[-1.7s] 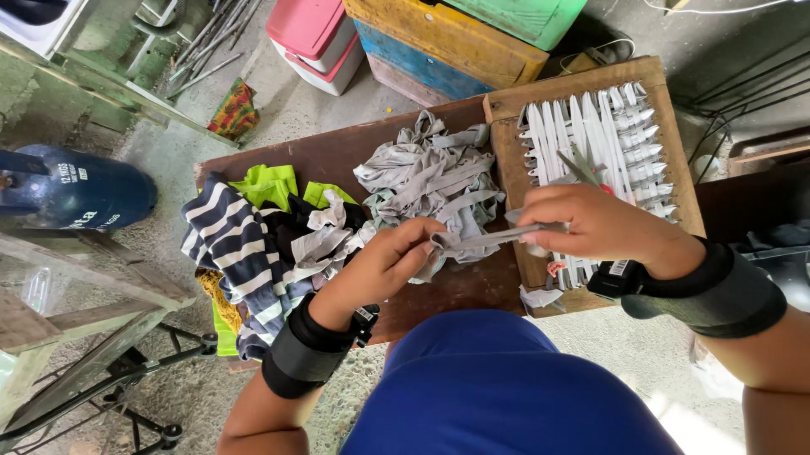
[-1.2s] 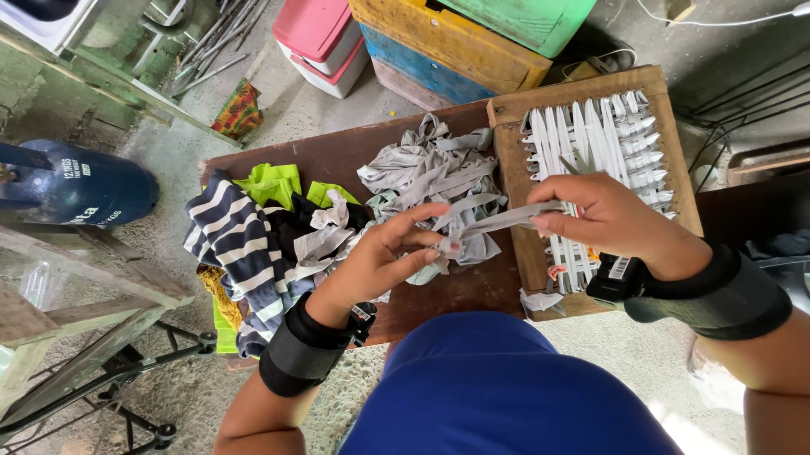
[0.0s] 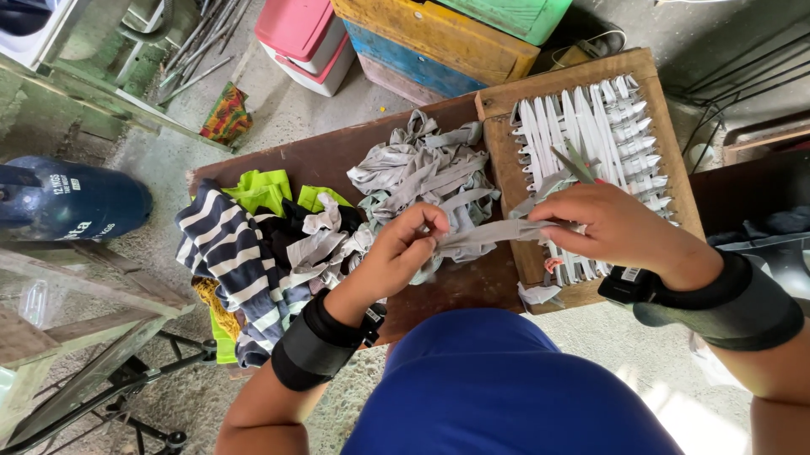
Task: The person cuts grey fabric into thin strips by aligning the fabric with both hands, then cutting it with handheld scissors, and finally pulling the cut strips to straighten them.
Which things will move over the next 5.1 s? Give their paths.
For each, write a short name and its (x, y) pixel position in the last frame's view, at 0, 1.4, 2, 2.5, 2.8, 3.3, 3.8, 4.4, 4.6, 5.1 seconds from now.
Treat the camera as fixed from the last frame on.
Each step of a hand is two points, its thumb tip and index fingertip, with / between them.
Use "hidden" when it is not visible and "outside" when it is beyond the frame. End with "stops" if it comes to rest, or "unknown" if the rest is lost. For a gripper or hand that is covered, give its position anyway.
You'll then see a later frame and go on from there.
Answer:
grey fabric strip: (487, 233) (426, 229) (401, 215) (383, 251) (365, 255) (410, 227) (388, 198) (430, 187) (451, 194) (468, 207)
left hand: (433, 243)/(443, 231) (394, 236)/(386, 239) (368, 263)/(346, 201) (300, 293)/(302, 282) (363, 297)/(335, 239) (407, 249)/(409, 259) (363, 206)/(389, 215) (403, 206)/(419, 221) (428, 211)/(448, 203) (413, 244)/(421, 263)
right hand: (545, 236)/(534, 222) (479, 215)/(462, 205) (471, 215)/(459, 209) (468, 223)/(464, 225) (400, 260)/(415, 248) (436, 218)/(448, 214) (473, 205)/(461, 204) (524, 164)/(515, 165) (522, 169)/(510, 168) (565, 176)/(545, 172)

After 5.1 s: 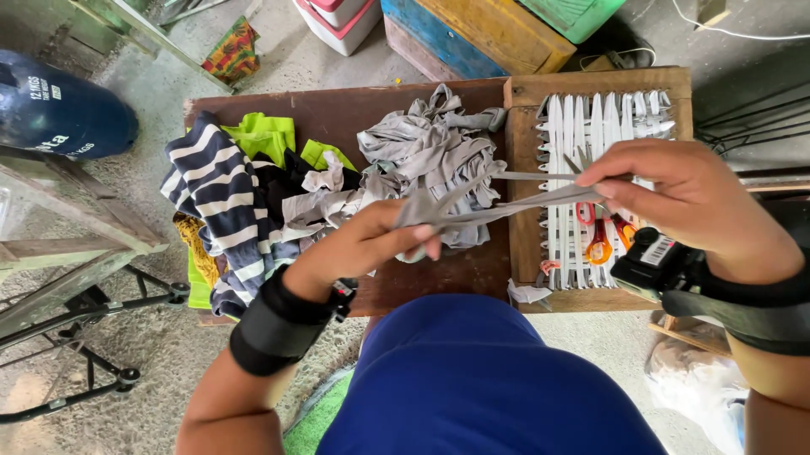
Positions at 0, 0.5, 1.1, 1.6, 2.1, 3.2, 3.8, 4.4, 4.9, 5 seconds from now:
grey fabric strip: (494, 206) (488, 185) (497, 176) (331, 168) (322, 149) (340, 160) (365, 180) (374, 188) (478, 194) (455, 182)
grey fabric strip: hidden hidden hidden hidden hidden (437, 160) (602, 125) (672, 159) (534, 220) (521, 217)
left hand: (428, 234)/(430, 255) (291, 220)/(307, 229) (359, 224)/(377, 210) (285, 227)/(296, 176) (356, 171)/(348, 149) (390, 178)/(404, 150) (421, 216)/(421, 213) (419, 219)/(428, 211) (498, 233)/(511, 198) (477, 223)/(490, 200)
right hand: (604, 195)/(584, 186) (690, 182)/(685, 152) (665, 177)/(670, 117) (457, 186)/(454, 175) (346, 137)/(320, 132) (463, 148)/(450, 143) unknown

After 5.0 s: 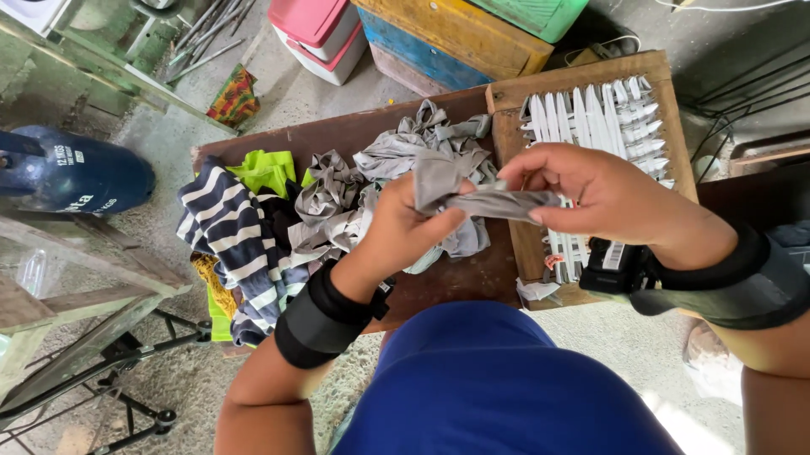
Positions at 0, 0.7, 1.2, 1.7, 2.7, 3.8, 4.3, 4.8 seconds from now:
grey fabric strip: (435, 179) (424, 212) (431, 193) (460, 220) (466, 181) (496, 238) (506, 239) (506, 223)
grey fabric strip: (500, 203) (496, 220) (490, 217) (510, 235) (495, 226) (526, 240) (524, 243) (518, 231)
left hand: (461, 216)/(470, 192) (448, 231)/(450, 223) (460, 215)/(466, 194) (473, 234)/(481, 232) (480, 200)/(474, 181) (478, 236)/(488, 223) (486, 240)/(517, 216) (512, 231)/(488, 224)
right hand: (534, 220)/(505, 182) (545, 198)/(529, 204) (505, 203)/(482, 178) (524, 221)/(504, 205) (526, 232)/(522, 220) (561, 232)/(558, 221) (545, 242)/(537, 230) (598, 182)/(593, 176)

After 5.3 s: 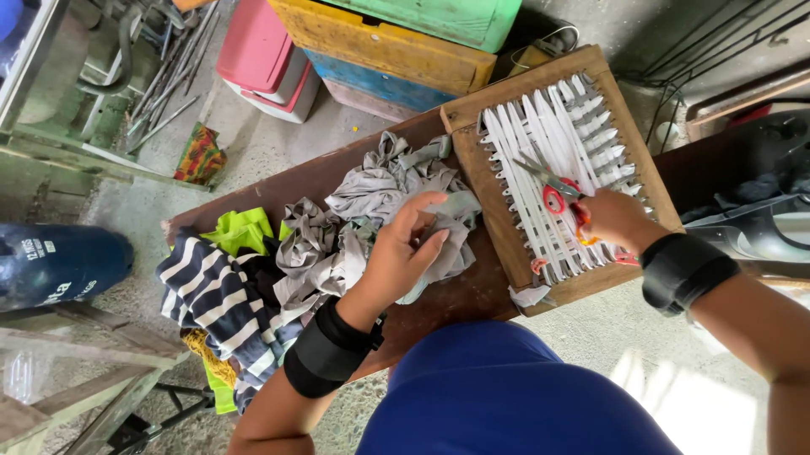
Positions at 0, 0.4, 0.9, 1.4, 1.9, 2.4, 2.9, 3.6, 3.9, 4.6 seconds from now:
grey fabric strip: (437, 240) (412, 255) (410, 236) (411, 239) (406, 254) (404, 252) (407, 259) (411, 266) (421, 272) (419, 278)
grey fabric strip: (452, 240) (436, 242) (440, 248) (441, 250) (439, 258) (435, 259) (437, 265) (439, 266) stops
orange-handled scissors: (566, 192) (611, 178) (534, 236) (517, 236) (509, 249) (516, 248) (510, 253) (512, 260) (513, 266) (502, 275)
left hand: (444, 238)/(444, 207) (427, 248)/(434, 236) (424, 240)/(420, 218) (431, 242)/(426, 212) (432, 263)/(430, 237) (416, 259)/(407, 224) (419, 267)/(420, 240) (420, 270)/(425, 252) (433, 276)/(438, 259) (436, 284)/(444, 267)
right hand: (585, 230)/(584, 211) (650, 207)/(634, 181) (579, 268)/(541, 216) (565, 259)/(524, 221) (564, 259)/(521, 230) (570, 258)/(528, 229) (573, 265)/(523, 238) (573, 270)/(525, 246) (562, 288)/(521, 252) (555, 301)/(510, 259)

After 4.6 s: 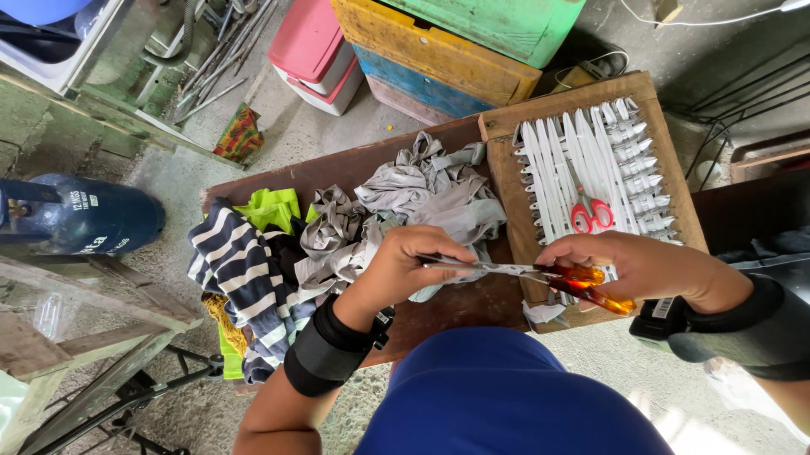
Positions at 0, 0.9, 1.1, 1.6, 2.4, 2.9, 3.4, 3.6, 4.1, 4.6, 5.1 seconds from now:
grey fabric strip: (443, 268) (347, 222) (382, 233) (461, 243) (408, 238) (439, 244) (433, 207) (434, 207) (438, 225) stops
grey fabric strip: (466, 265) (454, 219) (454, 219) (479, 224) (429, 245) (455, 236) (443, 244) (447, 238) (459, 228) stops
orange-handled scissors: (532, 272) (612, 187) (608, 201) (586, 204) stops
left hand: (459, 276)/(469, 260) (354, 218)/(340, 198) (388, 228)/(381, 223) (461, 234)/(478, 216) (378, 210)/(407, 178) (436, 263)/(438, 242) (424, 229)/(436, 211) (425, 228)/(434, 205) (430, 239)/(436, 210) (425, 227)/(426, 211) (425, 230)/(437, 215)
right hand: (577, 310)/(536, 263) (617, 222)/(629, 198) (617, 236)/(625, 217) (510, 238)/(503, 215) (450, 265)/(444, 258) (469, 254)/(469, 248) (457, 244)/(445, 236) (463, 232)/(455, 220) (478, 206)/(468, 207) (468, 230)/(466, 228) (465, 212)/(457, 205)

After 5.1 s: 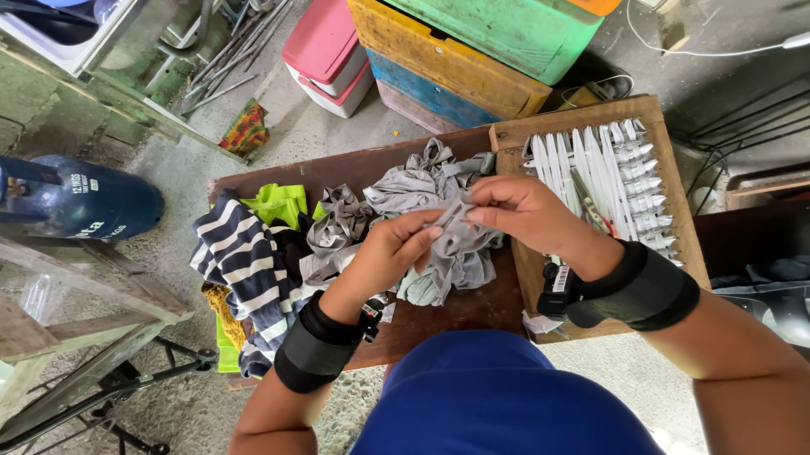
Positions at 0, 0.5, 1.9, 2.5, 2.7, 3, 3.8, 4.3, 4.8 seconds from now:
grey fabric strip: (449, 221) (478, 220) (467, 217) (441, 205) (435, 201) (437, 199) (470, 229) stops
grey fabric strip: (464, 233) (498, 216) (479, 225) (452, 224) (445, 222) (447, 215) (481, 225) (475, 233) (476, 231)
left hand: (435, 230)/(447, 216) (468, 215)/(473, 188) (451, 235)/(466, 222) (444, 204)/(446, 194) (436, 196)/(435, 189) (433, 201)/(436, 193) (476, 251)/(488, 236) (472, 242)/(477, 207) (466, 227)/(464, 216)
right hand: (475, 215)/(467, 208) (469, 214)/(459, 202) (473, 193)/(470, 198) (459, 219)/(461, 200) (461, 223)/(460, 210) (458, 225)/(457, 212) (483, 240)/(474, 228) (481, 236)/(473, 229) (480, 224)/(489, 219)

